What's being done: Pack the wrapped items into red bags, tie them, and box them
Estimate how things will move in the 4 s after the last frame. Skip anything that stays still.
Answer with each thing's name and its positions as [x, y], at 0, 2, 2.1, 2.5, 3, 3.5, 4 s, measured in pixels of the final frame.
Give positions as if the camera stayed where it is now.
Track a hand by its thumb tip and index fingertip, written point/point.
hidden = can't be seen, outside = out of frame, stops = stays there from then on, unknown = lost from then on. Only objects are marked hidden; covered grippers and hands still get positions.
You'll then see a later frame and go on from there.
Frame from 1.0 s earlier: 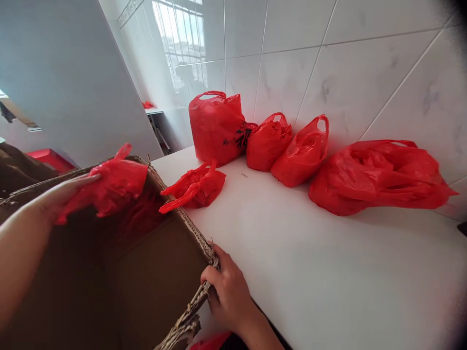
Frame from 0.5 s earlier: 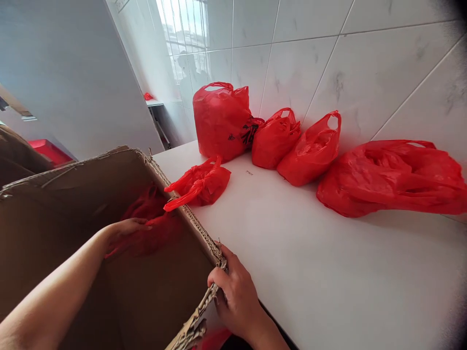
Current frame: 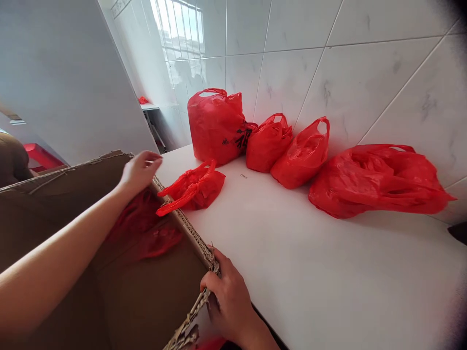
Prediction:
small filled red plastic bag: [196, 190] [154, 224] [155, 225] [156, 231] [160, 244] [160, 244] hidden
small filled red plastic bag: hidden [191, 184] [191, 184] [191, 184] [191, 184] [153, 160] [148, 243]
large cardboard box: [108, 258] [104, 259] [104, 258] [107, 257] [101, 261] [99, 267] [100, 267]
left hand: [163, 163]/[160, 162] [154, 223]/[151, 220] unknown

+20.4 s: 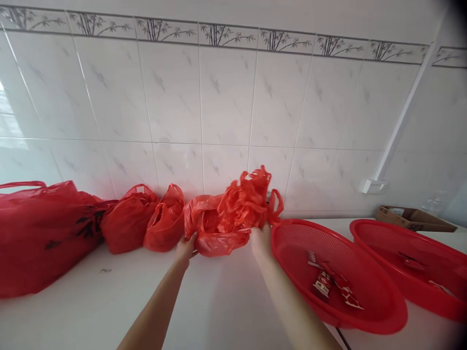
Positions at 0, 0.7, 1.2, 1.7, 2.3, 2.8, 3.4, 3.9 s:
red bag stuffed with spare bags: [210, 227] [205, 217] stops
bunch of crumpled red bags: [248, 202] [240, 227] [245, 230] stops
empty red plastic bag: hidden hidden hidden hidden [253, 219] [253, 211] [257, 226] [258, 206]
left hand: [195, 232]/[194, 234] [203, 254]/[195, 246] [219, 283]/[214, 270] stops
right hand: [248, 219]/[248, 210] [241, 221]/[238, 217] [254, 214]/[247, 210] [247, 227]/[244, 219] [240, 229]/[240, 224] [258, 209]/[257, 203] [254, 230]/[256, 226] [265, 210]/[264, 203]

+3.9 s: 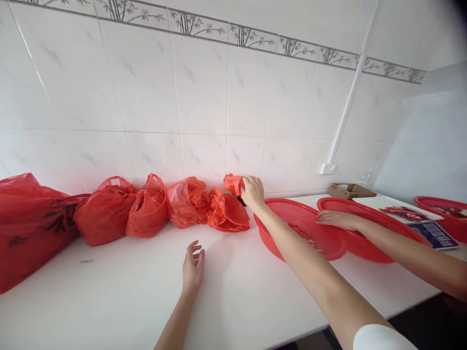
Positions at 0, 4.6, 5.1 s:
empty red plastic bag: [234, 185] hidden [237, 258]
round red plastic basket: [301, 229] [317, 196] [308, 189]
right hand: [240, 187]/[239, 182] [295, 195]/[297, 192] [219, 289]/[214, 283]

